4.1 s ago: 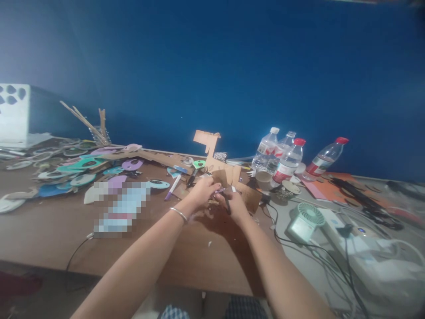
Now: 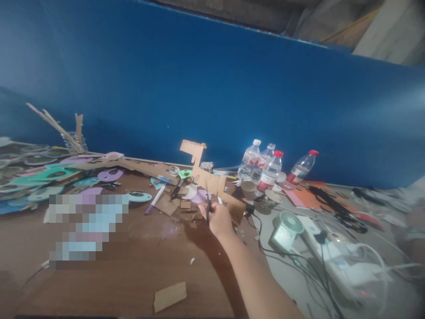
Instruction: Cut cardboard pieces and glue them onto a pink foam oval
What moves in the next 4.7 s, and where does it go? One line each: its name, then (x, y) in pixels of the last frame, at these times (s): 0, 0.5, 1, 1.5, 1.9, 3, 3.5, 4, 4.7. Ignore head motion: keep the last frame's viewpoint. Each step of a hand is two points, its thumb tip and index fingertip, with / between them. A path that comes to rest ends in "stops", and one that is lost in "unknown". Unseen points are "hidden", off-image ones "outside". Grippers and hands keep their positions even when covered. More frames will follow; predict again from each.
black-handled scissors: (209, 204) (208, 204) (208, 203) (211, 205) (222, 201) (199, 218) (199, 217) (199, 218) hidden
small brown cardboard strip: (170, 296) (170, 296) (170, 296) (192, 244) (197, 205) (190, 193) stops
right hand: (203, 207)/(207, 214) (201, 208)/(205, 215) (202, 207)/(204, 213) (203, 204)/(204, 215) (208, 201)/(208, 203) (189, 223)/(192, 228) stops

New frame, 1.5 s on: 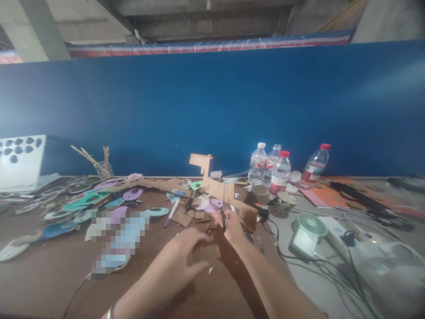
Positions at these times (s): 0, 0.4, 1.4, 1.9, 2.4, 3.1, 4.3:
black-handled scissors: (222, 214) (232, 208) (213, 227) (212, 227) (213, 227) hidden (214, 225)
small brown cardboard strip: (207, 253) (209, 214) (201, 203) (201, 204) (202, 205) stops
left hand: (201, 262)/(209, 243) (212, 219)/(214, 210) (201, 206)/(200, 210) (201, 207)/(199, 211) (202, 209)/(201, 213) stops
right hand: (215, 213)/(218, 224) (219, 210)/(219, 212) (204, 233)/(207, 237) stops

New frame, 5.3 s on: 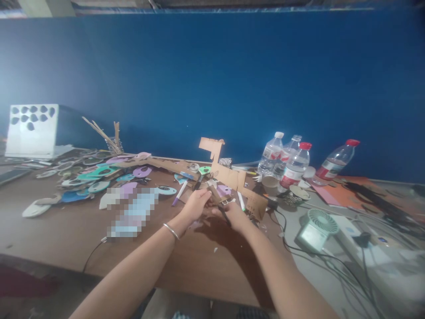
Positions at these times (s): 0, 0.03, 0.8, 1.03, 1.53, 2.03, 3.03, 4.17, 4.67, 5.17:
black-handled scissors: (222, 207) (222, 207) (221, 207) (220, 206) (259, 195) (245, 196) (221, 205) (218, 210) (217, 212) (218, 208)
small brown cardboard strip: (214, 193) (214, 193) (214, 197) (213, 196) (197, 189) (200, 191) (206, 194) (207, 191) (208, 194) (210, 189)
left hand: (212, 193)/(211, 203) (212, 194)/(211, 204) (213, 197)/(211, 206) (213, 197)/(212, 206) (199, 196)/(197, 201) (211, 200)/(212, 200) (206, 186)/(204, 196) (205, 188)/(203, 199) (206, 189)/(205, 199) (209, 193)/(206, 202)
right hand: (212, 212)/(211, 213) (212, 212)/(211, 214) (212, 213)/(216, 220) (212, 213)/(217, 220) (247, 190)/(243, 203) (233, 193)/(232, 202) (212, 210)/(212, 214) (210, 213)/(208, 217) (209, 216)/(205, 214) (210, 215)/(209, 217)

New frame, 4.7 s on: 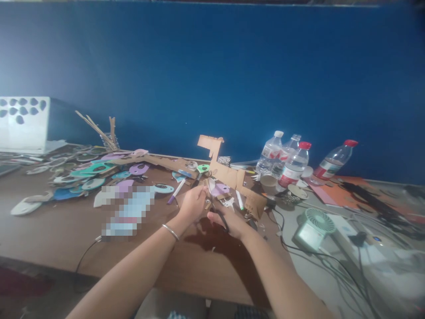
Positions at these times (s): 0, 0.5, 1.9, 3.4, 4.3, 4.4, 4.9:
left hand: (205, 188)/(204, 198) (208, 192)/(205, 201) (213, 195)/(210, 205) (212, 193)/(208, 203) stops

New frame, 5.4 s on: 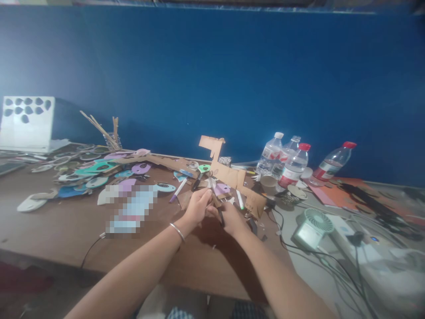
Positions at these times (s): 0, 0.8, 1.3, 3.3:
black-handled scissors: (218, 209) (235, 196) (245, 197) (220, 209)
small brown cardboard strip: (213, 196) (217, 210) hidden (214, 185)
left hand: (211, 192)/(208, 202) (214, 214)/(210, 220) (217, 205)/(227, 196) (214, 190)/(211, 192)
right hand: (207, 211)/(210, 214) (228, 195)/(229, 196) (235, 192)/(234, 195) (211, 211)/(209, 208)

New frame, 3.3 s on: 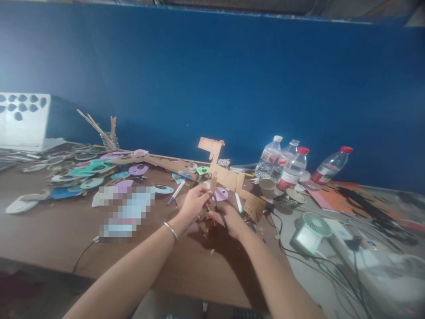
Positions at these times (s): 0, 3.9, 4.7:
small brown cardboard strip: (213, 188) (212, 194) (211, 198)
left hand: (212, 192)/(209, 195) (211, 195)/(206, 203) (209, 193)/(205, 203)
right hand: (210, 214)/(207, 212) (206, 214)/(210, 222) (204, 215)/(205, 221)

